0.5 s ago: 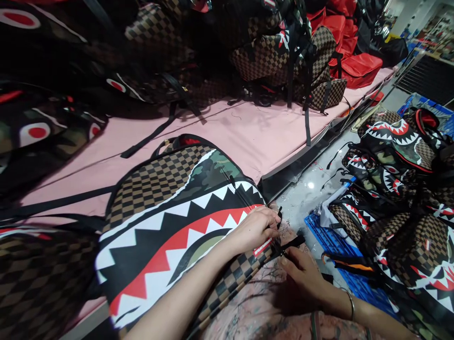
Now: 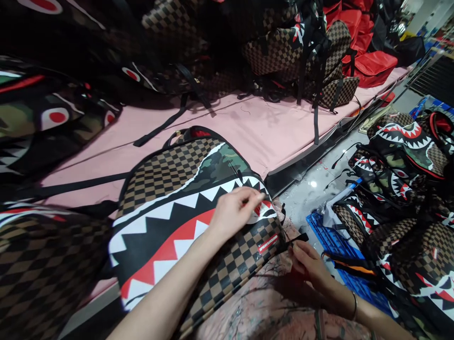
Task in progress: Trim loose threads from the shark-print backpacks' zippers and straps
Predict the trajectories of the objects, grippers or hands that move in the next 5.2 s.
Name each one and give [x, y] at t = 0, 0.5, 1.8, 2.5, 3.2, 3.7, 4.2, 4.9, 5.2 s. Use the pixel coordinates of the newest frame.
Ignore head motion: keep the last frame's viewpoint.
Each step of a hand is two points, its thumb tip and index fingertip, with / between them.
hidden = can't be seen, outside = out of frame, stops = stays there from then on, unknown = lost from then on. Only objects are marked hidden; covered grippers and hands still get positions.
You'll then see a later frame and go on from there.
checkered shark-print backpack: [195, 231] [193, 235] [196, 236] [194, 235] [191, 236] [186, 237] [184, 238] [175, 246] [174, 246]
thread snips with red cloth: [292, 249] [274, 271] [292, 232] [287, 231] [285, 233] [277, 237] [273, 241] [280, 239] [277, 241]
left hand: [261, 198]/[260, 205] [256, 247]/[254, 257] [251, 305]/[257, 297] [256, 302]/[263, 297] [254, 303]/[261, 297] [252, 308]/[259, 303] [254, 306]/[261, 300] [255, 313]/[266, 307] [253, 315]/[263, 309]
right hand: [294, 249]/[291, 257] [284, 271]/[276, 285] [300, 231]/[293, 228] [295, 229]/[286, 230] [296, 229]/[286, 230] [285, 238]/[277, 237] [284, 238]/[274, 240] [289, 241]/[280, 240] [286, 241]/[276, 241]

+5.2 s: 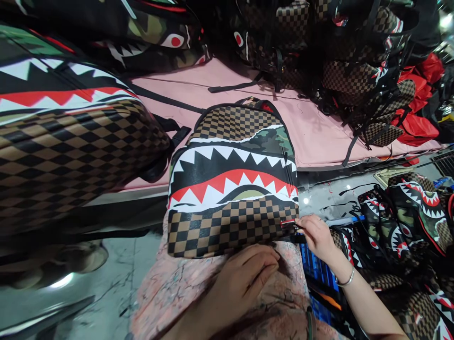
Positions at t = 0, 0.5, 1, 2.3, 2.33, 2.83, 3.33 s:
thread snips with red cloth: [295, 225] [309, 221] [306, 219] [301, 220] stops
right hand: [302, 229]/[294, 224] [313, 224]/[309, 220] [311, 222]/[308, 220] [303, 221]/[301, 220] [303, 220]/[301, 220] [300, 222]/[301, 221] [300, 223]/[300, 221]

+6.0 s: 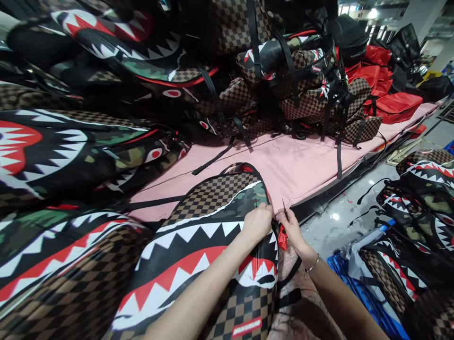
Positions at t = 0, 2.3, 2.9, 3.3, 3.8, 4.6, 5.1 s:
checkered shark-print backpack: [209, 255] [238, 243] [224, 254] [211, 264] [216, 260] stops
thread snips with red cloth: [285, 212] [212, 300] [208, 299] [203, 282] [188, 318] [194, 315] [184, 321]
left hand: [270, 215]/[271, 216] outside outside/[187, 337] outside/[154, 332] outside/[166, 325] [181, 339]/[178, 323] outside/[173, 326]
right hand: [281, 216]/[279, 215] [196, 296]/[197, 299] [197, 316]/[211, 317] [200, 287]/[197, 276] [195, 315]/[191, 303] [201, 310]/[196, 303] [193, 311]/[187, 307]

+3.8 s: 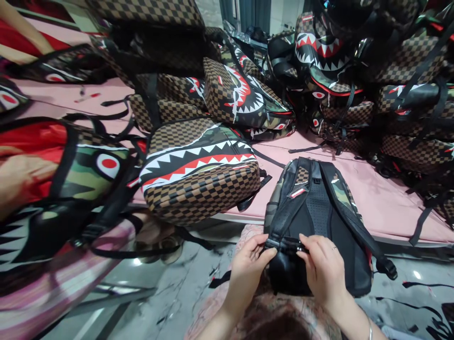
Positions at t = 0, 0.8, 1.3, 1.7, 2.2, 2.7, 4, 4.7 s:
thread snips with red cloth: [297, 246] [296, 248] [292, 246] [292, 246] [289, 241] [288, 241] [273, 216] [266, 229]
left hand: [275, 250]/[272, 238] [277, 255]/[275, 243] [274, 253]/[272, 242] [273, 252]/[270, 244] [274, 255]/[273, 246] [274, 255]/[273, 246] [262, 245]/[250, 230] [250, 238]/[253, 234]
right hand: [303, 250]/[299, 239] [304, 249]/[297, 241] [301, 246]/[293, 239] [303, 248]/[295, 241] [297, 241]/[291, 233] [298, 239]/[290, 236] [263, 218]/[264, 217] [275, 233]/[272, 229]

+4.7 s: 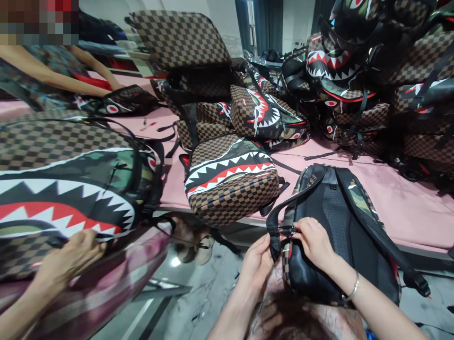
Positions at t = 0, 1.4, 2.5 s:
thread snips with red cloth: [288, 230] [281, 237] [292, 252]
right hand: [296, 233]/[293, 230] [288, 238]/[282, 233] [289, 250]/[285, 242]

